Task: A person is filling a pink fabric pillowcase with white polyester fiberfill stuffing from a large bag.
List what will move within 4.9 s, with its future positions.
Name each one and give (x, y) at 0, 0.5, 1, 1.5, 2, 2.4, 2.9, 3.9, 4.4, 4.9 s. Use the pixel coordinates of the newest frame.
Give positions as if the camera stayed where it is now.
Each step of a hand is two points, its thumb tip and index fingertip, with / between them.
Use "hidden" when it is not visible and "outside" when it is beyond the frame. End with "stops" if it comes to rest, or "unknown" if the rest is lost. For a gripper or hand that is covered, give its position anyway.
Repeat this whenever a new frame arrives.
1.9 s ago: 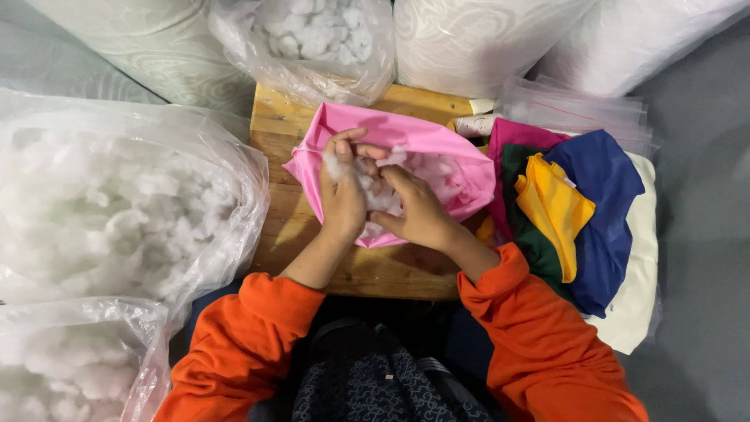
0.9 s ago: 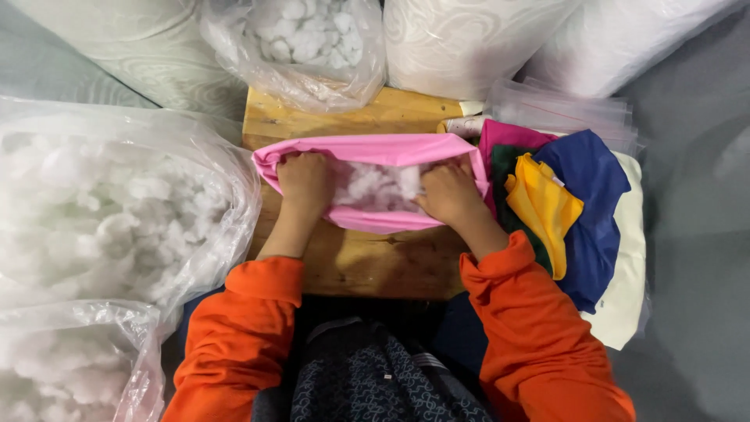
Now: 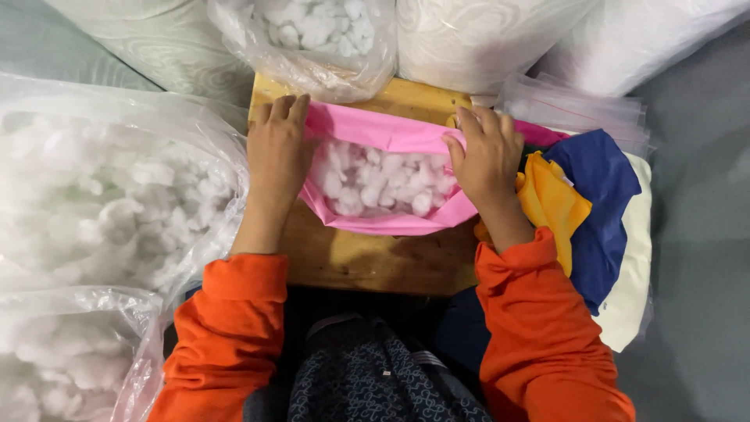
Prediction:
left hand: (314, 142)/(305, 100) (285, 121)/(287, 126) (273, 161)/(299, 141) (360, 182)/(367, 176) (378, 196)/(386, 169) (395, 187)/(415, 161) (352, 187)/(354, 176) (294, 163)/(270, 138) (145, 184)/(117, 170) (171, 169)/(85, 117)
right hand: (444, 137)/(459, 111) (479, 175)/(502, 152) (547, 183)/(526, 179) (420, 174)/(413, 174) (429, 174)/(427, 160) (422, 172)/(423, 164) (428, 207)/(421, 170) (335, 192)/(328, 185) (105, 143)/(32, 148) (138, 149)/(127, 147)

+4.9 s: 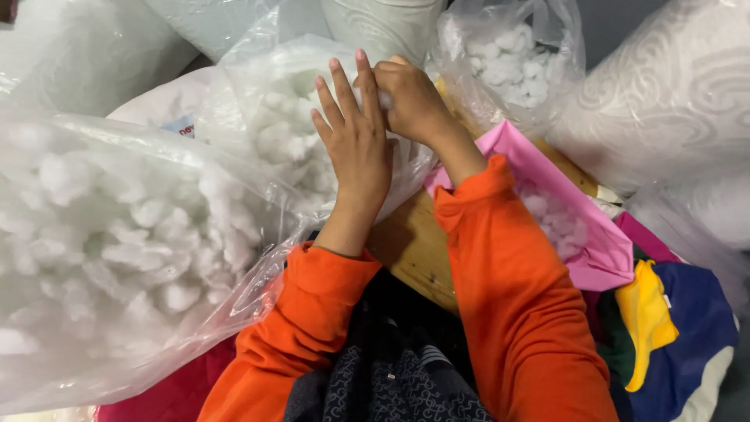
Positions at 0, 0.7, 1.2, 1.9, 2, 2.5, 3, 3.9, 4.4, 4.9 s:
small clump of white fiberfill: (381, 103) (583, 235) (564, 241) (541, 233) (544, 233) (539, 213) (549, 220) (545, 214) (529, 174) (537, 216)
left hand: (366, 126)/(361, 58) (573, 229)/(618, 230) (525, 204)/(529, 204) (534, 212)/(561, 208) (529, 207)/(558, 204) (525, 189)/(544, 185) (538, 224)/(572, 203) (541, 228)/(544, 240) (533, 182)/(541, 164) (479, 173)/(489, 120)
right hand: (365, 99)/(359, 93) (573, 246)/(582, 213) (586, 250)/(578, 239) (543, 240)/(545, 237) (547, 237)/(549, 235) (552, 241)/(567, 209) (535, 252)/(588, 196) (543, 233)/(590, 193) (593, 217)/(595, 223) (545, 259)/(567, 233)

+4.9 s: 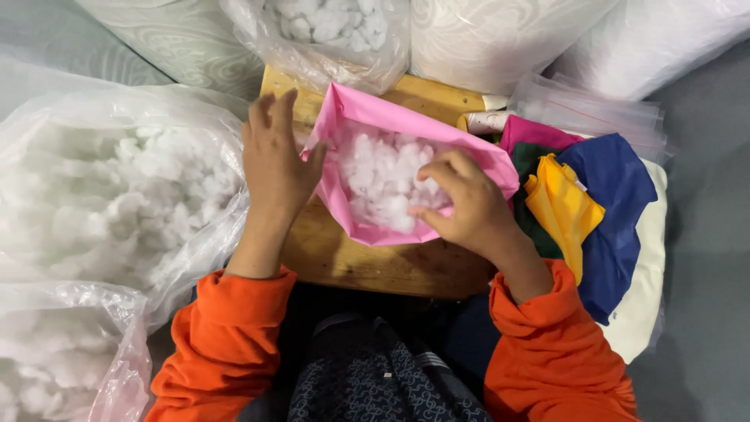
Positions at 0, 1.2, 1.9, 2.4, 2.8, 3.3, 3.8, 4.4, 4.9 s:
pink fabric pillowcase: (404, 166) (403, 171) (405, 183) (402, 176) (405, 176) (390, 161) (392, 167) (406, 172) (400, 167)
left hand: (322, 151)/(293, 96) (364, 188)/(366, 179) (398, 212)/(410, 203) (392, 204)/(409, 188) (369, 205)/(381, 184) (410, 198)/(418, 180) (345, 174)/(367, 141) (353, 171)/(353, 171) (379, 189)/(380, 162)
right hand: (414, 212)/(421, 179) (417, 203)/(415, 197) (432, 178)/(432, 138) (432, 211)/(420, 185) (409, 220)/(401, 186) (437, 185)/(432, 192) (421, 200)/(407, 151) (419, 205)/(404, 164) (455, 209)/(446, 183)

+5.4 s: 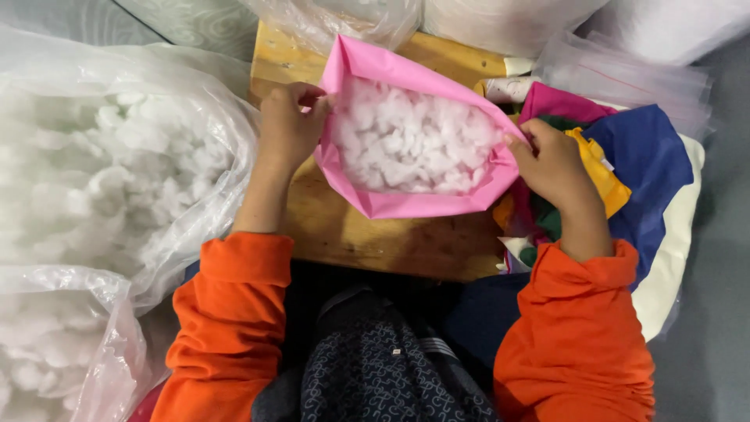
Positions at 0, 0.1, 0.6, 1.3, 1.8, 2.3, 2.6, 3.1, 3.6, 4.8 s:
pink fabric pillowcase: (412, 131) (417, 133) (418, 117) (404, 127) (405, 127) (391, 127) stops
large clump of white fiberfill: hidden hidden hidden hidden hidden hidden hidden hidden (61, 311) (45, 364)
left hand: (329, 98)/(329, 98) (330, 105)/(332, 112) (265, 70)/(266, 83) (305, 139)/(310, 64) (386, 158)/(402, 82) (306, 158)/(300, 147) (255, 241)/(258, 232) (64, 372)/outside (111, 321)/outside (39, 379)/outside
right hand: (511, 138)/(520, 147) (501, 135)/(503, 140) (546, 105)/(579, 134) (433, 157)/(431, 138) (451, 197)/(463, 97) (500, 95)/(506, 78) (381, 183)/(376, 169) (53, 364)/outside (108, 294)/(64, 317) (69, 366)/(3, 372)

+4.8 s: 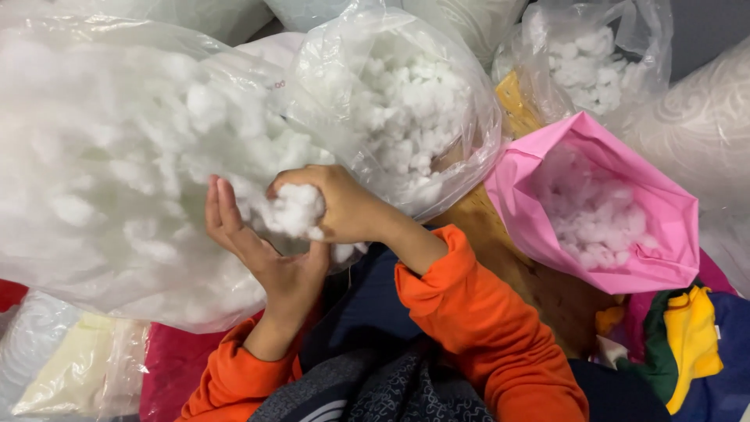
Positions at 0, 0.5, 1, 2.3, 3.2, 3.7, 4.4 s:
large clump of white fiberfill: (293, 211) (350, 173) (594, 175) (589, 190) (580, 190) (537, 142) (577, 182)
left hand: (318, 219)/(221, 186) (342, 215)/(244, 185) (443, 224)/(385, 125) (583, 191)/(565, 159) (568, 190)/(578, 176) (556, 169)/(568, 156) (569, 191)/(581, 177)
right hand: (302, 223)/(269, 198) (384, 187)/(371, 129) (687, 220)/(716, 188) (634, 228)/(658, 201) (631, 240)/(640, 222) (618, 257)/(624, 231) (620, 222)/(630, 219)

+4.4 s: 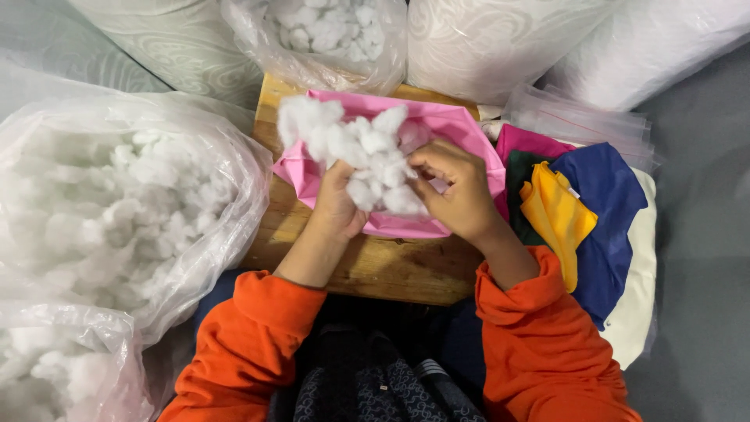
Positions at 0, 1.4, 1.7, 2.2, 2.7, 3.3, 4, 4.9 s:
large clump of white fiberfill: (357, 152) (362, 146) (303, 123) (380, 145) (391, 151) (406, 156) (412, 152) (404, 165)
left hand: (366, 158)/(375, 135) (404, 162)/(386, 142) (348, 132)/(332, 124) (420, 213)/(397, 154) (344, 174)/(356, 150) (357, 169)/(364, 109) (364, 202)/(370, 110) (392, 205)/(405, 166)
right hand: (402, 174)/(404, 169) (398, 177)/(389, 156) (446, 155)/(439, 146) (404, 171)/(402, 148) (410, 197)/(410, 124) (413, 173)/(417, 110) (409, 169)/(434, 110) (417, 154)/(420, 137)

